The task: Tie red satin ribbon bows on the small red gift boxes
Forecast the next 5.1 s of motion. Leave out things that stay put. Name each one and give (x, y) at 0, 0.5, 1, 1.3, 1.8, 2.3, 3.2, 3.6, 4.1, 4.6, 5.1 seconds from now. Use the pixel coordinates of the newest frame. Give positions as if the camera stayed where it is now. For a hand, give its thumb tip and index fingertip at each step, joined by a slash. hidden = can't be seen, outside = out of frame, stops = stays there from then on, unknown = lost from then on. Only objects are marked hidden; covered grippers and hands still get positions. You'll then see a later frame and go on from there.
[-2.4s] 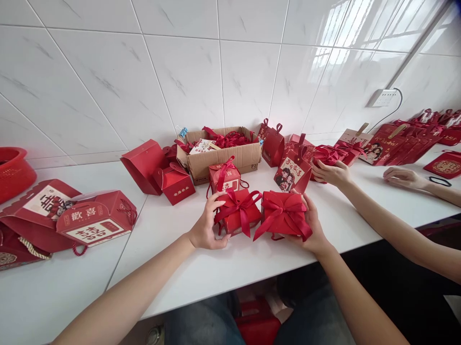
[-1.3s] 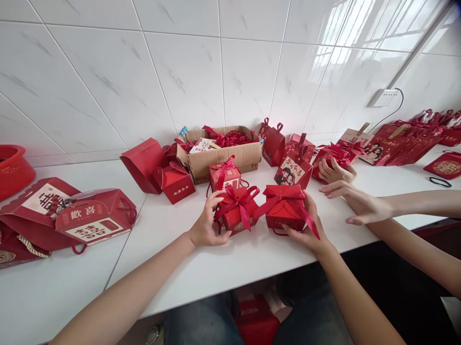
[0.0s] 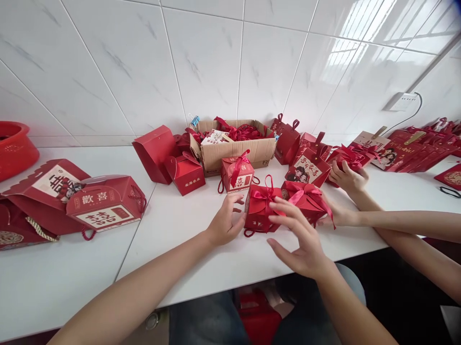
red gift box with satin bow and gold emblem: (262, 210) (272, 207) (305, 202) (327, 203) (333, 198) (333, 198) (333, 198) hidden hidden hidden hidden
small red gift box with cream label and satin ribbon: (237, 173) (237, 173) (237, 173) (237, 173) (238, 173) (252, 186) (249, 197) (251, 202) (253, 206) stops
left hand: (245, 217)/(246, 197) (254, 239)/(267, 211) (260, 247)/(267, 237) (240, 197)/(232, 175) (240, 175)/(232, 157) (252, 195)/(251, 170) (254, 178)/(253, 179) (258, 183)/(259, 183) (266, 183)/(265, 186) (252, 187)/(255, 188) (256, 193)/(258, 194)
right hand: (272, 239)/(269, 222) (293, 257)/(288, 257) (268, 228)/(273, 202) (277, 214)/(282, 195) (256, 180)/(253, 176) (265, 175)/(260, 174) (253, 183)/(252, 183) (258, 186)/(255, 182) (259, 187)/(254, 185) stops

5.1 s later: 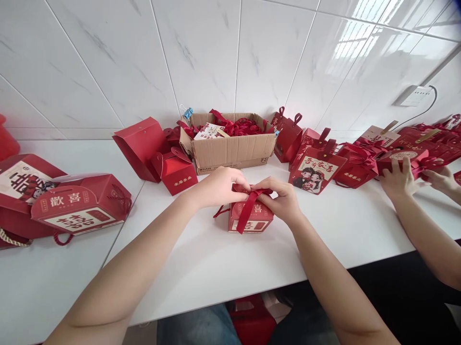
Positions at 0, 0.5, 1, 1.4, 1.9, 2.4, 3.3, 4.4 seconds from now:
left hand: (249, 196)/(252, 198) (250, 198)/(251, 203) (250, 201)/(252, 204) (249, 198)/(250, 202) (242, 195)/(244, 200) (247, 195)/(248, 197) (240, 190)/(248, 196) (241, 192)/(242, 198)
right hand: (257, 192)/(250, 191) (259, 193)/(252, 195) (257, 197)/(254, 198) (257, 197)/(253, 196) (262, 198)/(252, 205) (262, 194)/(253, 191) (265, 190)/(270, 200) (271, 197)/(258, 197)

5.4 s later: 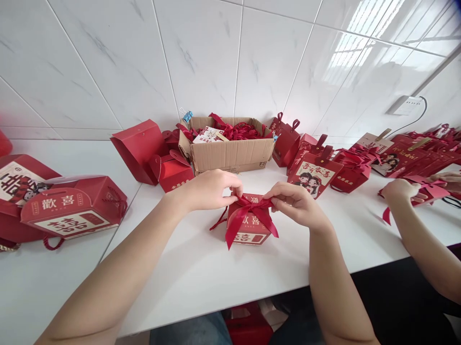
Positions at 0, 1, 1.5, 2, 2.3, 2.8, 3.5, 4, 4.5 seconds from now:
left hand: (236, 197)/(238, 202) (233, 196)/(234, 201) (233, 197)/(232, 203) (232, 198)/(237, 198) (259, 205)/(255, 207) (249, 209)/(249, 213) (251, 204)/(248, 208) (255, 200)/(248, 205) (248, 198)/(225, 204)
right hand: (274, 200)/(263, 201) (273, 205)/(255, 207) (273, 207)/(256, 205) (272, 202)/(260, 198) (270, 196)/(264, 190) (275, 195)/(278, 193) (267, 221)/(284, 239) (283, 211)/(289, 231) (269, 210)/(268, 202)

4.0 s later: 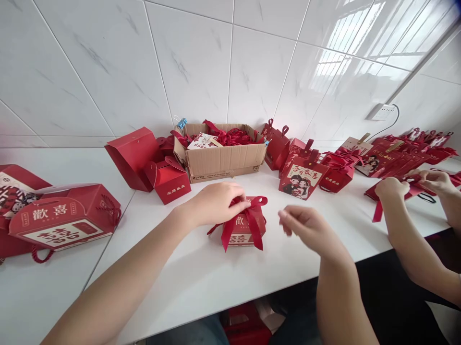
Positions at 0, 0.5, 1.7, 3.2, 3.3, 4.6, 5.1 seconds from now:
left hand: (249, 202)/(242, 208) (243, 201)/(221, 208) (231, 198)/(217, 203) (236, 191)/(216, 201) (237, 205)/(213, 211) (236, 188)/(214, 200) (244, 191)/(235, 204)
right hand: (275, 212)/(282, 230) (263, 212)/(261, 204) (261, 215)/(272, 225) (266, 186)/(261, 191) (251, 191)/(251, 193) (270, 206)/(269, 237) (258, 219)/(272, 240)

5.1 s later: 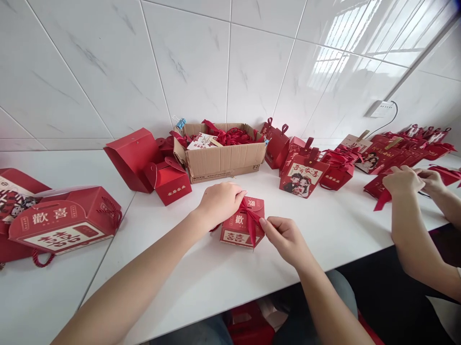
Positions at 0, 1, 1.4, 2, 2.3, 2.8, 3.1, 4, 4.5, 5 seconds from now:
small red gift box with cream label and satin ribbon: (242, 223) (243, 222) (242, 223) (241, 224) (240, 221) (242, 219) (249, 208) (223, 211) stops
left hand: (245, 190)/(237, 204) (245, 189)/(228, 198) (245, 208)/(238, 210) (236, 215)/(226, 217) (217, 219)/(208, 219) (240, 221)/(226, 209) (252, 209)/(231, 207) (229, 195)/(222, 192) (227, 197)/(222, 199) (227, 199)/(221, 202)
right hand: (260, 219)/(275, 239) (250, 187)/(250, 196) (245, 189)/(247, 199) (246, 188)/(247, 197) (246, 187)/(247, 195) (257, 182)/(258, 185) (285, 171)/(286, 174) (246, 205)/(243, 203) (242, 219)/(239, 220) (243, 220)/(242, 229)

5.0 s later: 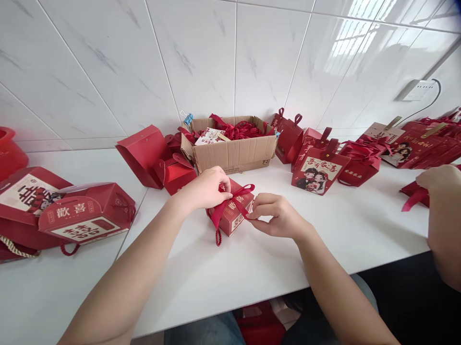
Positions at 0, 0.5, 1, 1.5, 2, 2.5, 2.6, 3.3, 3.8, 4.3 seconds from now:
small red gift box with cream label and satin ribbon: (231, 208) (229, 208) (228, 206) (238, 209) (252, 210) stops
left hand: (235, 195)/(228, 199) (237, 193)/(230, 194) (217, 168)/(213, 176) (235, 186)/(230, 185) (239, 185)/(225, 194) (246, 213)/(231, 222) (246, 215)/(232, 222) (241, 220)/(231, 225) (237, 213)/(223, 218) (252, 185)/(243, 186)
right hand: (251, 218)/(251, 227) (260, 199)/(259, 207) (267, 174)/(263, 187) (265, 177)/(260, 178) (275, 175)/(264, 184) (254, 196)/(252, 196) (255, 195)/(253, 198) (253, 197)/(252, 200) (269, 180)/(263, 174) (273, 189)/(268, 176)

